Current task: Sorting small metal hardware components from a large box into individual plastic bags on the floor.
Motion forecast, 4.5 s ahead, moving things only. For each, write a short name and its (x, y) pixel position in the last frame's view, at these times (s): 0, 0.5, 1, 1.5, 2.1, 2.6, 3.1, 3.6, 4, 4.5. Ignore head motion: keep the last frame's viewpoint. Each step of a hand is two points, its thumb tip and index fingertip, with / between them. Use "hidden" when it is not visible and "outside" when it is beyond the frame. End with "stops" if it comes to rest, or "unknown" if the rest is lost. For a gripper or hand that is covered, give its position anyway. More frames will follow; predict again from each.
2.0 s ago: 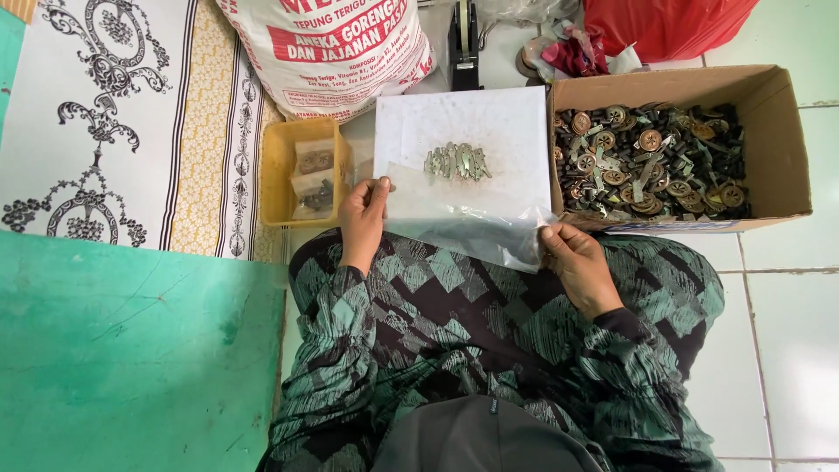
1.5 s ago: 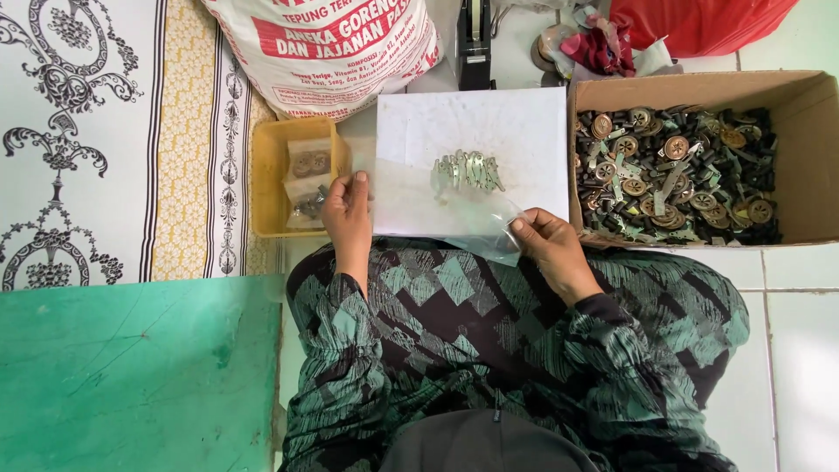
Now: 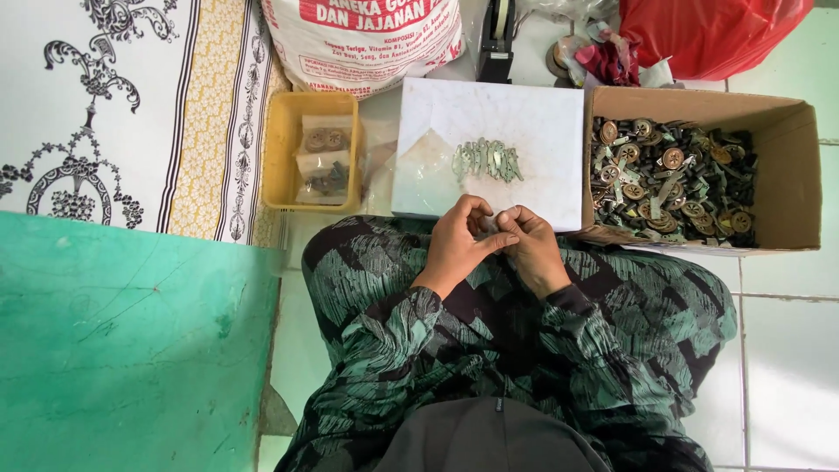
clear plastic bag: (443, 181) (435, 174) (448, 183) (430, 167) (439, 165) (424, 149) stops
bunch of flat metal pieces: hidden hidden hidden hidden hidden (497, 151) (515, 155) (527, 150) (534, 152) (476, 168)
left hand: (518, 237)/(487, 216) (479, 206)/(478, 191) (482, 213)/(488, 197) (465, 199)/(465, 191) (451, 173)/(453, 167) (442, 167)/(444, 162) (447, 168)/(447, 162) (447, 169)/(448, 162) (451, 168)/(451, 162) (457, 171)/(461, 164)
right hand: (498, 211)/(498, 222) (499, 204)/(507, 211) (501, 186)/(509, 179) (491, 189)/(497, 184) (498, 165)/(499, 156) (486, 166)/(503, 142) (518, 166)/(520, 148) (527, 155)/(527, 147) (536, 150)/(540, 134) (477, 170)/(478, 159)

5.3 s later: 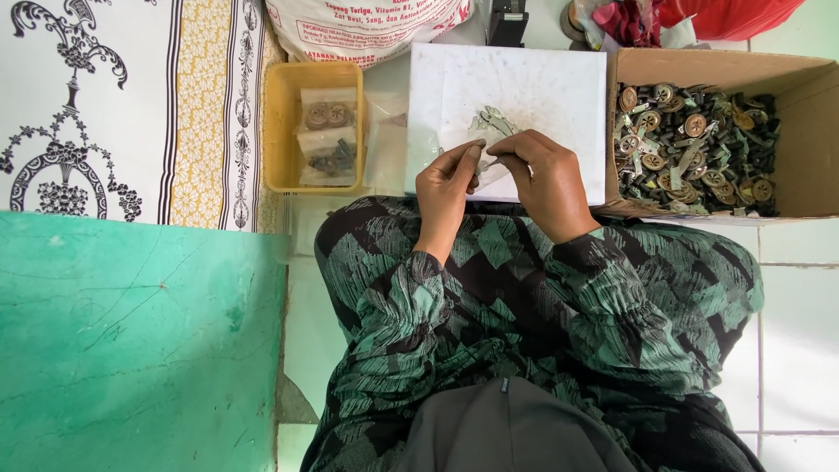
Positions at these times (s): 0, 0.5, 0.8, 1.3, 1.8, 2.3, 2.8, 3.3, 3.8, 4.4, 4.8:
clear plastic bag: (452, 144) (473, 136) (504, 83) (546, 76) (575, 83) (602, 113) (533, 125) (475, 121) (458, 97) (497, 135) (489, 131)
bunch of flat metal pieces: hidden hidden (467, 132) (445, 136) (464, 151) (503, 171) hidden hidden hidden hidden hidden
bunch of flat metal pieces: hidden hidden hidden hidden hidden hidden hidden hidden (495, 134) (519, 117) (543, 100)
left hand: (475, 151)/(481, 144) (447, 143)/(452, 124) (416, 140)/(431, 120) (448, 147)/(462, 128) (457, 148)/(468, 140) (507, 179)/(505, 169) (472, 172)/(461, 149) (456, 122)/(461, 115) (430, 115)/(431, 111) (454, 137)/(448, 133) (446, 132)/(446, 127)
right hand: (502, 151)/(492, 149) (481, 150)/(486, 145) (532, 17)/(541, 11) (624, 69)/(637, 27) (660, 30)/(662, 22) (689, 27)/(681, 31) (603, 65)/(585, 64) (496, 68)/(490, 51) (489, 145)/(506, 119) (513, 135)/(516, 132) (533, 124)/(530, 116)

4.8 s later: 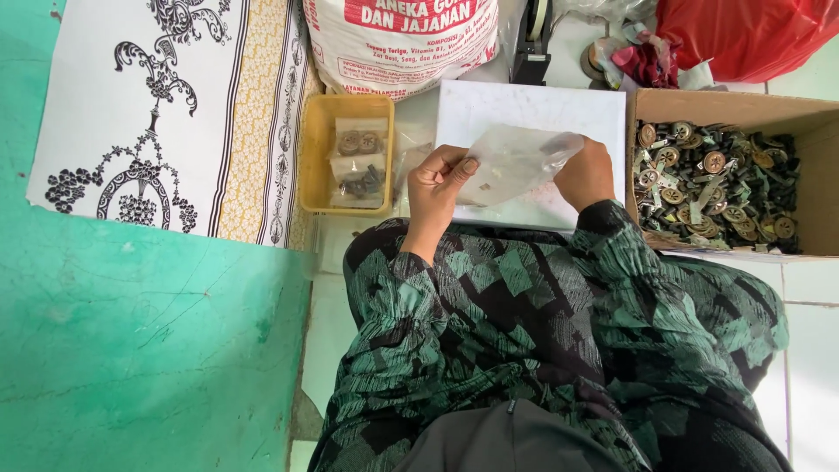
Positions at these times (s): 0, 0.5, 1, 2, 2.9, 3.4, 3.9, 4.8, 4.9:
clear plastic bag: (515, 161) (516, 157) (497, 164) (529, 118) (540, 177) (532, 181) (527, 182) (504, 122) (501, 109)
bunch of flat metal pieces: (569, 134) (620, 104) (519, 149) hidden hidden hidden hidden hidden hidden
left hand: (475, 161)/(475, 156) (474, 163)/(470, 155) (473, 162)/(469, 155) (434, 148)/(461, 157) (466, 159)/(465, 151) (463, 164)/(458, 153) (456, 177)/(446, 146) (472, 134)/(477, 131) (466, 132)/(470, 126)
right hand: (555, 155)/(552, 148) (624, 91)/(664, 60) (526, 141)/(524, 117) (550, 81)/(564, 85) (616, 173)/(607, 173) (607, 181)/(599, 180) (605, 184)/(599, 173) (586, 80)/(583, 59) (563, 115)/(562, 95)

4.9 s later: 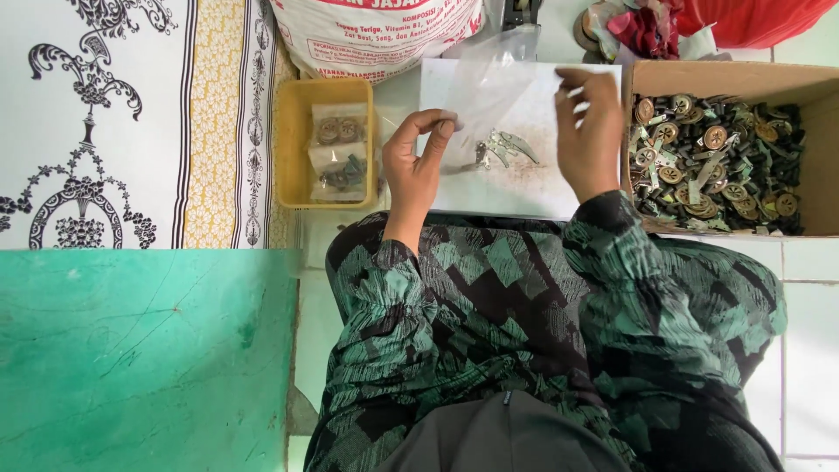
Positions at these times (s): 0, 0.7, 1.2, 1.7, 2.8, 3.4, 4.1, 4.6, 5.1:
clear plastic bag: (488, 98) (537, 135) (535, 133) (529, 129) (522, 136) (512, 148) (518, 131) (563, 80) (557, 139)
bunch of flat metal pieces: (514, 146) (559, 146) (582, 146) (579, 146) (535, 126) (526, 146) (507, 149) (495, 151) hidden
left hand: (450, 125)/(454, 118) (480, 133)/(475, 127) (491, 136)/(484, 129) (485, 132)/(481, 126) (484, 139)/(480, 131) (484, 141)/(483, 133) (484, 136)/(481, 129) (456, 129)/(496, 120) (485, 151)/(473, 134)
right hand: (556, 100)/(556, 77) (536, 152)/(541, 146) (568, 144)/(576, 153) (585, 131)/(586, 127) (551, 95)/(545, 84) (523, 113)/(528, 99) (512, 165)/(530, 115) (609, 46)/(613, 36) (619, 144)/(617, 143)

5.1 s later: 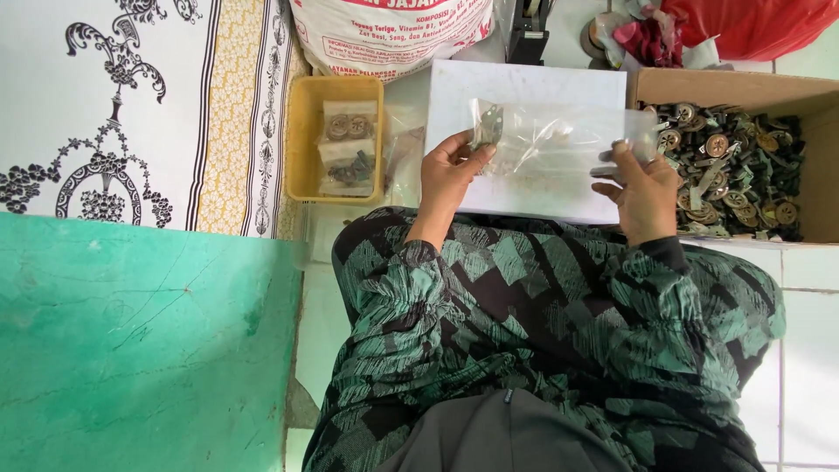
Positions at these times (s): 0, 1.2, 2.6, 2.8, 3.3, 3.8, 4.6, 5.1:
clear plastic bag: (561, 139) (530, 160) (502, 134) (490, 127) (505, 118) (508, 118) (482, 108) (510, 126)
left hand: (490, 148)/(479, 132) (494, 192)/(496, 156) (547, 183)/(531, 132) (525, 168)/(520, 126) (517, 145)/(521, 120) (518, 138)/(522, 116) (488, 126)/(491, 105) (517, 153)/(518, 142)
right hand: (621, 145)/(619, 145) (582, 171)/(582, 167) (535, 131)/(539, 129) (535, 113)/(529, 119) (529, 145)/(529, 128) (532, 135)/(534, 137) (532, 156)/(531, 147) (493, 152)/(505, 136)

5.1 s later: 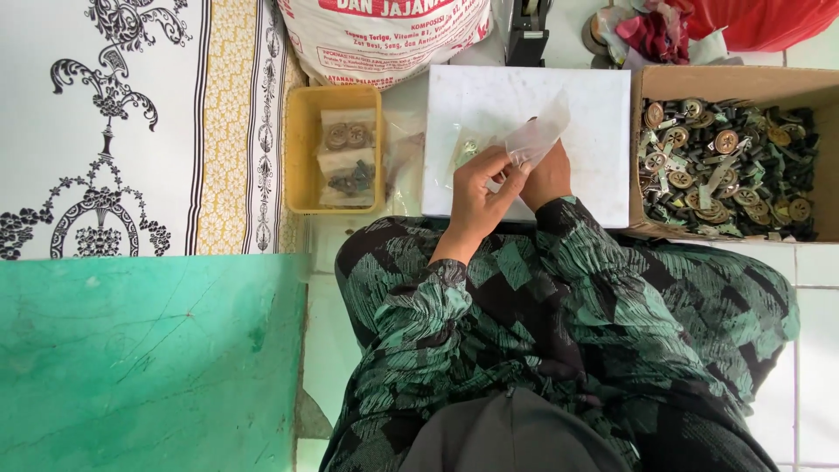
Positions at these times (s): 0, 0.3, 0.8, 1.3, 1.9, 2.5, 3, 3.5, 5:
clear plastic bag: (522, 139) (526, 139) (487, 120) (485, 86) (500, 166) (494, 167) (494, 167) (495, 166) (513, 156)
thin flat metal piece: (527, 161) (527, 163) (526, 168) (531, 170) (522, 183) (517, 190) (535, 203) hidden hidden
left hand: (530, 166)/(530, 154) (530, 163)/(530, 152) (471, 127)/(477, 114) (478, 63)/(472, 46) (498, 184)/(498, 184) (501, 187)/(486, 180) (498, 184)/(483, 177) (505, 189)/(493, 183) (488, 196)/(462, 134)
right hand: (502, 158)/(513, 141) (515, 159)/(518, 147) (526, 178)/(525, 158) (526, 175)/(543, 145) (530, 188)/(530, 179) (529, 196)/(527, 187) (522, 219)/(521, 202) (543, 210)/(534, 210) (523, 124)/(540, 113)

